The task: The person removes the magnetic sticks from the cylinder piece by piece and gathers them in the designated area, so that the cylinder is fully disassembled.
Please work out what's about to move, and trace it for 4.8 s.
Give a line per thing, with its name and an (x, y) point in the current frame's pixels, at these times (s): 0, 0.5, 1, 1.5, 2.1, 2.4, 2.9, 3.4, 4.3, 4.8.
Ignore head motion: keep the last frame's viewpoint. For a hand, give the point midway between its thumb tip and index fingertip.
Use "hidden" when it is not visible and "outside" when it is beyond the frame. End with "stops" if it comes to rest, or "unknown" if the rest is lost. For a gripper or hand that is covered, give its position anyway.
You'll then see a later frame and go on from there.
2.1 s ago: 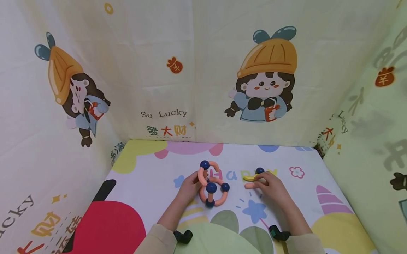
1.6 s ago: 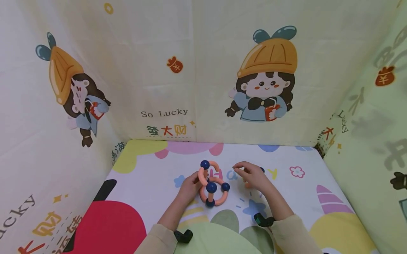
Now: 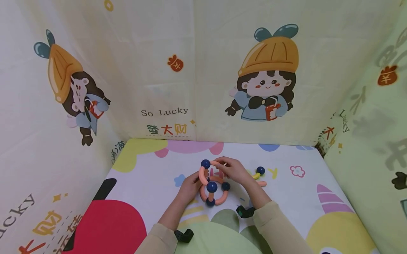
curved pink magnetic stick: (216, 163) (229, 165) (248, 163) (256, 157) (257, 163) stops
left hand: (206, 175) (206, 175) (206, 175) (206, 175) (206, 175) (206, 175) (206, 175) (206, 174) (206, 174) (198, 163)
right hand: (213, 165) (228, 167) (249, 165) (258, 158) (259, 163) (260, 162) (245, 164) (217, 191) (210, 200) (210, 200)

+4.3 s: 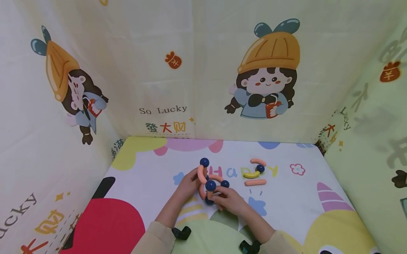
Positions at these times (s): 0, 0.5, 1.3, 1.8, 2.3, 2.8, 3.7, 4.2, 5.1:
left hand: (205, 172) (197, 162) (202, 167) (202, 168) (202, 169) (201, 169) (200, 168) (197, 167) (216, 187)

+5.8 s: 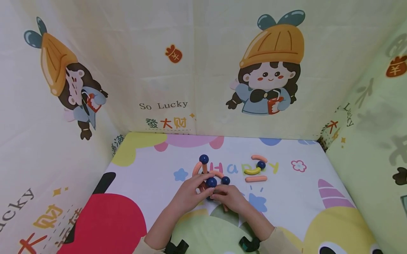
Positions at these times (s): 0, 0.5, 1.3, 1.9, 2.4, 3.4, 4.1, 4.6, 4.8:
dark blue magnetic ball: (211, 183) (211, 183) (188, 161) (181, 160) stops
left hand: (215, 184) (213, 183) (190, 162) (182, 159) (183, 161) (182, 161) (185, 157) (214, 185) (214, 188)

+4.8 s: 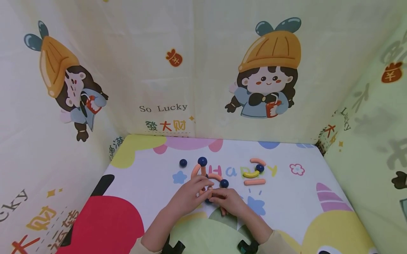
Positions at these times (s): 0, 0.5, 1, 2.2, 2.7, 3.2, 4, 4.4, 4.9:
straight pink magnetic stick: (209, 192) (209, 192) (209, 191) (194, 170) (181, 165) (183, 169) stops
left hand: (212, 191) (213, 191) (213, 192) (185, 171) (175, 167) stops

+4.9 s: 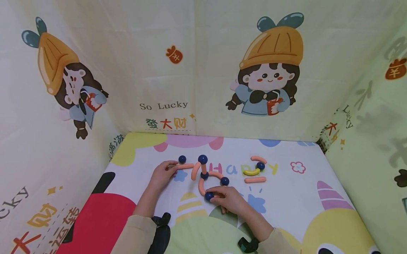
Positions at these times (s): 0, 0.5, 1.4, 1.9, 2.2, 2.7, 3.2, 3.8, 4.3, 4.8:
curved pink magnetic stick: (195, 170) (195, 170) (195, 169) (195, 168) (196, 168) (191, 168) (184, 172) stops
left hand: (176, 166) (181, 164) (197, 170) (198, 169) (198, 169) (193, 170) (187, 173) (182, 174) stops
right hand: (207, 198) (207, 198) (206, 161) (202, 160) (202, 160) (203, 160) (203, 169) (217, 171) (220, 180) (221, 182)

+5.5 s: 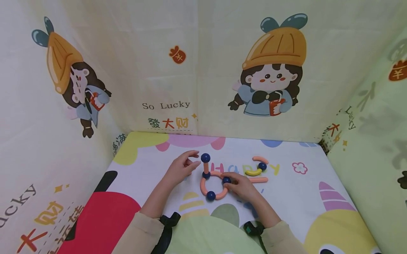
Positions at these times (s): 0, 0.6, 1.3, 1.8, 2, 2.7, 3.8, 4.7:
dark blue magnetic ball: (205, 158) (206, 158) (205, 157) (204, 153) (200, 152) (188, 155) (191, 160) (191, 160)
left hand: (199, 158) (209, 158) (208, 156) (206, 153) (201, 151) (188, 154) (191, 159) (193, 158)

